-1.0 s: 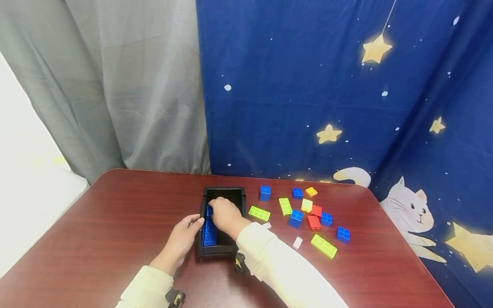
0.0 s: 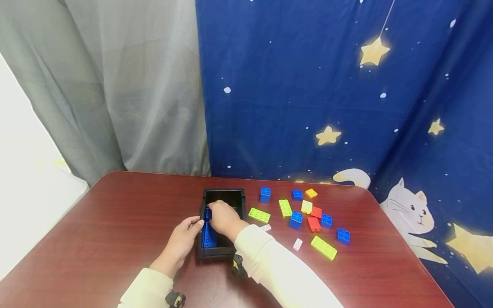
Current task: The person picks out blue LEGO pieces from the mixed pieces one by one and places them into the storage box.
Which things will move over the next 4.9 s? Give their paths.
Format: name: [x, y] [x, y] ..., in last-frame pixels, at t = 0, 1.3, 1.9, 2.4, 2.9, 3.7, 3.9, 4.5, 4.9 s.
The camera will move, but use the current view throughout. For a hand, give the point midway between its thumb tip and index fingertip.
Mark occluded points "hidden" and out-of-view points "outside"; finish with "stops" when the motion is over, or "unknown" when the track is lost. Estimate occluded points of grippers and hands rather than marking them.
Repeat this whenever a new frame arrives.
right hand: [205, 213] [233, 221] [272, 218] [288, 217] [290, 217] [290, 219] [291, 220] [289, 219] [287, 218]

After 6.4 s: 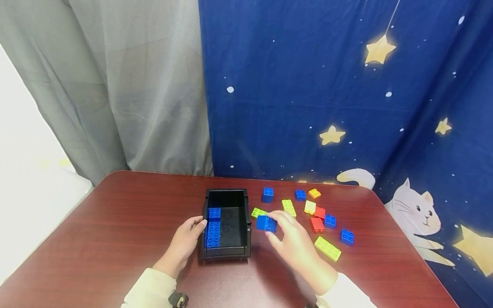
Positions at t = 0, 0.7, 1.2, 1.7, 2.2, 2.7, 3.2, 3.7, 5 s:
blue square LEGO brick: [267, 223] [244, 232] [232, 235] [228, 236] [226, 234] [223, 235] [222, 238] [222, 239] hidden
right hand: [262, 225] [239, 235] [226, 238] [220, 237] [218, 236] [217, 236] [216, 239] [215, 241] [211, 237]

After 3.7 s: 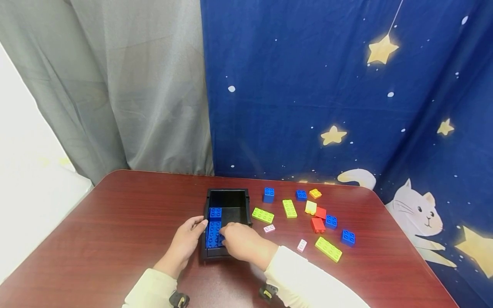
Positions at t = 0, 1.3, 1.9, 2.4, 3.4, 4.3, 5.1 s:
right hand: [216, 241] [212, 237] [219, 225] [241, 209] [260, 193] stops

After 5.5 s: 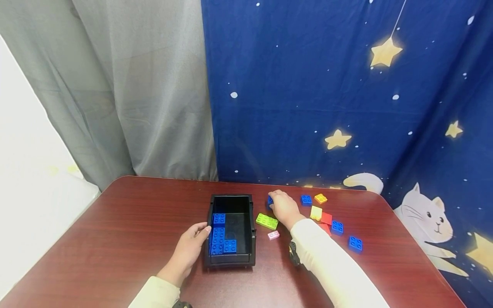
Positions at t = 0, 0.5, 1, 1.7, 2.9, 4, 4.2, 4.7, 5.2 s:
blue square LEGO brick: [271, 201] [273, 202] [271, 200] [263, 194] [234, 215] [229, 225] stops
right hand: [265, 201] [266, 203] [266, 200] [258, 194] [229, 215] [223, 226] [223, 227] [221, 229] [219, 231]

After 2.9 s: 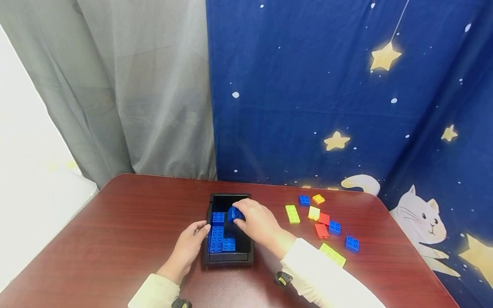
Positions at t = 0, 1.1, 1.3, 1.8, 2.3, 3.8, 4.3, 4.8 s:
blue square LEGO brick: [234, 214] [228, 223] [228, 224] [227, 226] [227, 227] [229, 232] stops
right hand: [229, 214] [223, 225] [222, 226] [220, 228] [219, 230] [218, 233] [216, 225] [221, 223]

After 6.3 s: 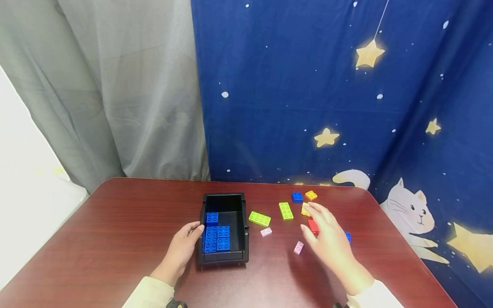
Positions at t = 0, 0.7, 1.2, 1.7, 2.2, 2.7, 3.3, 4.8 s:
blue square LEGO brick: [347, 238] [347, 238] [347, 238] [340, 237] [341, 237] [340, 235] [311, 224] [236, 210]
right hand: [299, 218] [327, 228] [332, 236] [335, 238] [337, 237] [336, 236] [306, 224] [229, 211]

